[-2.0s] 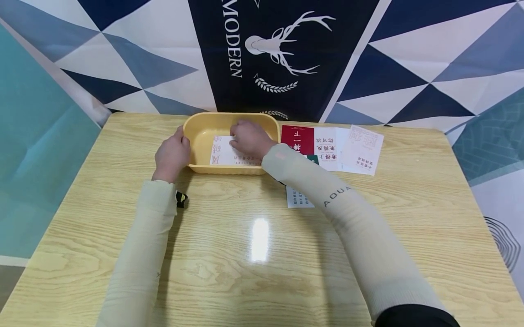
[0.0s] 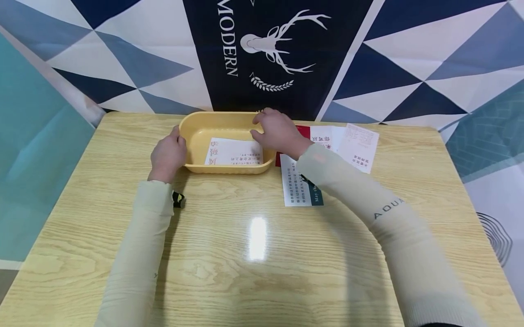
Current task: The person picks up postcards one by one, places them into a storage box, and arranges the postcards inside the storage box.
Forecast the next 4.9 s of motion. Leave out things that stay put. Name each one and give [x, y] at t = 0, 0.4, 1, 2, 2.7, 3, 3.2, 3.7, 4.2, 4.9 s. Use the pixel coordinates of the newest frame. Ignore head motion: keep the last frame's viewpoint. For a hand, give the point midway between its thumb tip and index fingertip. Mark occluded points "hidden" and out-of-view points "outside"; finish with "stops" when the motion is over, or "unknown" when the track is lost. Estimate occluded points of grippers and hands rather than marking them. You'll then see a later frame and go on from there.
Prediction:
white postcard with green stripe: [300, 182] [300, 182] [300, 182] [300, 182] [308, 184] [309, 182] [311, 182] [314, 182] [318, 185] [323, 183]
right hand: [261, 129] [281, 123] [302, 133] [327, 160] [319, 172] [320, 171] [320, 173] [321, 170] [322, 167] [327, 159]

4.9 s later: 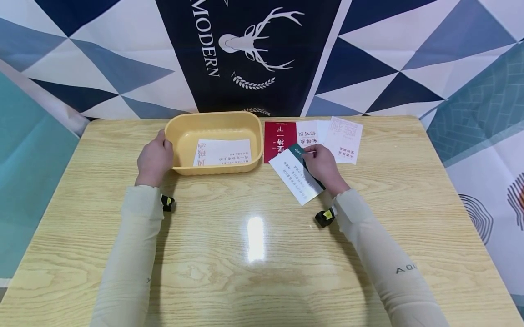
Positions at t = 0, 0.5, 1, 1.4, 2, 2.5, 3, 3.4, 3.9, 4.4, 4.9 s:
white postcard with green stripe: [298, 174] [302, 170] [307, 160] [305, 152] [293, 144] [283, 138] [274, 137] [267, 134] [263, 135] [257, 135] [253, 135]
right hand: [313, 153] [317, 148] [321, 135] [316, 127] [301, 117] [287, 112] [275, 112] [266, 109] [260, 111] [252, 111] [247, 112]

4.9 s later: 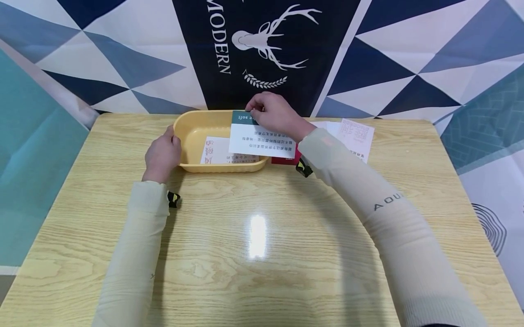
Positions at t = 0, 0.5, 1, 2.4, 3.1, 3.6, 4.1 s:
white postcard with green stripe: [263, 134] [259, 134] [253, 133] [237, 138] [233, 138] [232, 141] [232, 145]
right hand: [258, 111] [253, 111] [246, 111] [227, 116] [223, 117] [223, 121] [224, 125]

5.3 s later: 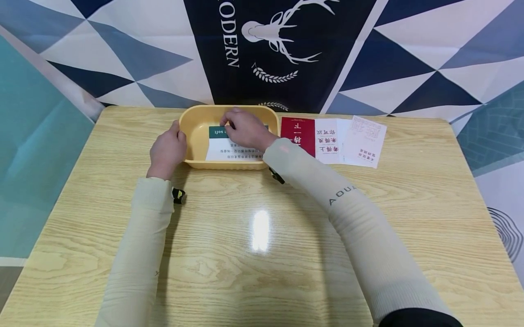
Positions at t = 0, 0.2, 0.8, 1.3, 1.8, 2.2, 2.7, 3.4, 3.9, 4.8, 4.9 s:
right hand: [232, 126] [231, 127] [233, 129] [241, 132] [242, 133] [242, 134] [243, 135] [248, 128] [262, 116] [332, 109] [335, 109]

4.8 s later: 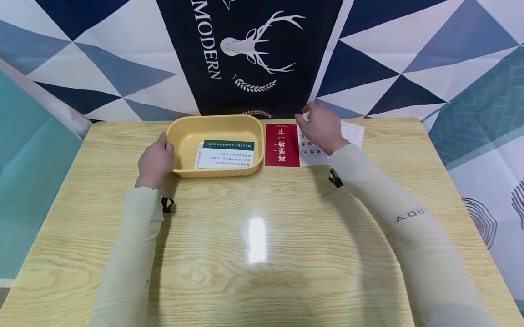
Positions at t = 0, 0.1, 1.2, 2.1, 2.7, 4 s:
right hand: [310, 114] [313, 113] [355, 124] [357, 140] [355, 145] [360, 143]

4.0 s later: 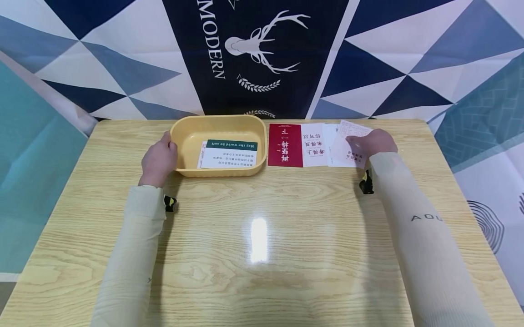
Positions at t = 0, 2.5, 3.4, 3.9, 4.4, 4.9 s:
pale pink postcard: [351, 144] [353, 144] [339, 147] [330, 146] [322, 145] [309, 140]
right hand: [364, 144] [379, 129] [354, 129] [342, 125] [334, 124] [321, 118]

